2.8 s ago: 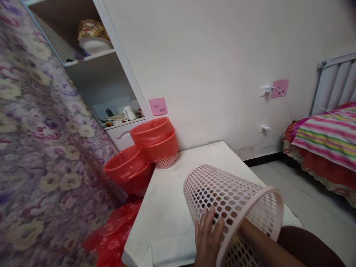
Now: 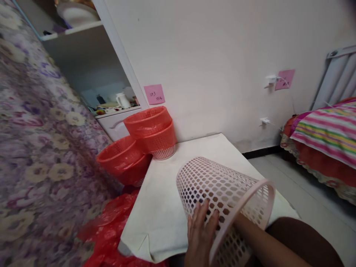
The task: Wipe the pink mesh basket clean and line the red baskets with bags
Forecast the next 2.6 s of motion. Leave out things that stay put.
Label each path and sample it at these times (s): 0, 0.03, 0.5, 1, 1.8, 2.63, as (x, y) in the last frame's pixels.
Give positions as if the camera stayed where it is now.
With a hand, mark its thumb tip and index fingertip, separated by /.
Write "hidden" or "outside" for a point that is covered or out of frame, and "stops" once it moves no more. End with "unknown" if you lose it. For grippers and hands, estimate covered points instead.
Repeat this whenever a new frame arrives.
pink mesh basket: (224, 202) (223, 202) (222, 204) (222, 200) (206, 198) (205, 203)
dark gray cleaning cloth: hidden hidden hidden hidden (206, 230) (213, 194)
left hand: (222, 257)/(215, 216) (223, 256)/(215, 216) (213, 250)/(211, 216) (208, 240)/(209, 210) (184, 222)/(188, 202) (184, 238)/(175, 218)

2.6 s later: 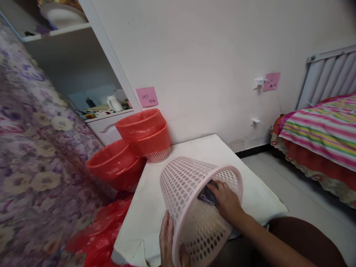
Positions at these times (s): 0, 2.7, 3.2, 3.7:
pink mesh basket: (199, 204) (200, 201) (201, 198) (203, 212)
dark gray cleaning cloth: (208, 194) hidden hidden (205, 220)
left hand: (178, 241)/(169, 221) (206, 249)/(203, 215) (205, 251)/(202, 215) (181, 246)/(190, 211)

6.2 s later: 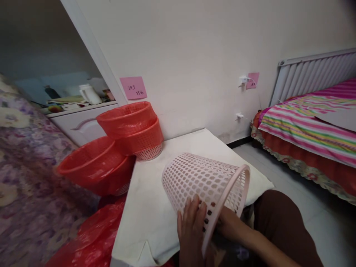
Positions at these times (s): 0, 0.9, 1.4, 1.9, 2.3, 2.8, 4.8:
pink mesh basket: (205, 193) (209, 192) (208, 190) (207, 194) (209, 192) (210, 196) (211, 203)
dark gray cleaning cloth: hidden (224, 233) (226, 237) (224, 238) (222, 239) (218, 181) hidden
left hand: (205, 230)/(202, 206) (205, 233)/(202, 205) (201, 235)/(197, 212) (197, 236)/(187, 215) (206, 236)/(203, 218) (199, 235)/(185, 213) (193, 238)/(194, 208)

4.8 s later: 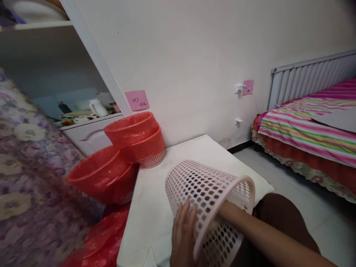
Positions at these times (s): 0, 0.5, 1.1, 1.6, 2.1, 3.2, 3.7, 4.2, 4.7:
pink mesh basket: (210, 205) (212, 200) (212, 203) (212, 205) (212, 197) (204, 200) (205, 196) (204, 197) (204, 193)
dark gray cleaning cloth: hidden hidden (217, 196) (231, 225) (223, 248) (217, 228) (221, 246) (218, 239) (215, 232)
left hand: (194, 239)/(193, 210) (205, 230)/(202, 205) (209, 241)/(206, 209) (206, 239)/(202, 210) (194, 235)/(204, 207) (191, 234)/(194, 207) (197, 229)/(201, 199) (201, 229)/(199, 200) (195, 228)/(196, 201)

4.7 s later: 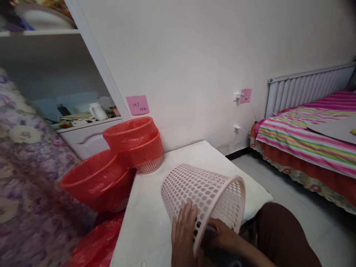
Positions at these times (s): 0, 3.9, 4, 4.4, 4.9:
pink mesh basket: (203, 202) hidden hidden hidden (181, 220)
dark gray cleaning cloth: (214, 245) (223, 204) (216, 208) (225, 210) (222, 206)
right hand: (214, 244)/(203, 221) (223, 202)/(221, 182) (218, 209)/(211, 188) (224, 210)/(221, 187) (223, 205)/(218, 184)

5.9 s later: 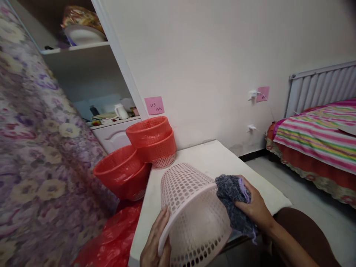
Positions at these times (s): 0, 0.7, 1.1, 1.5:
dark gray cleaning cloth: (235, 202) (237, 199) (239, 209) (238, 206)
right hand: (236, 199)/(233, 178) (236, 195)/(234, 176) (236, 202)/(239, 189) (235, 200)/(236, 185)

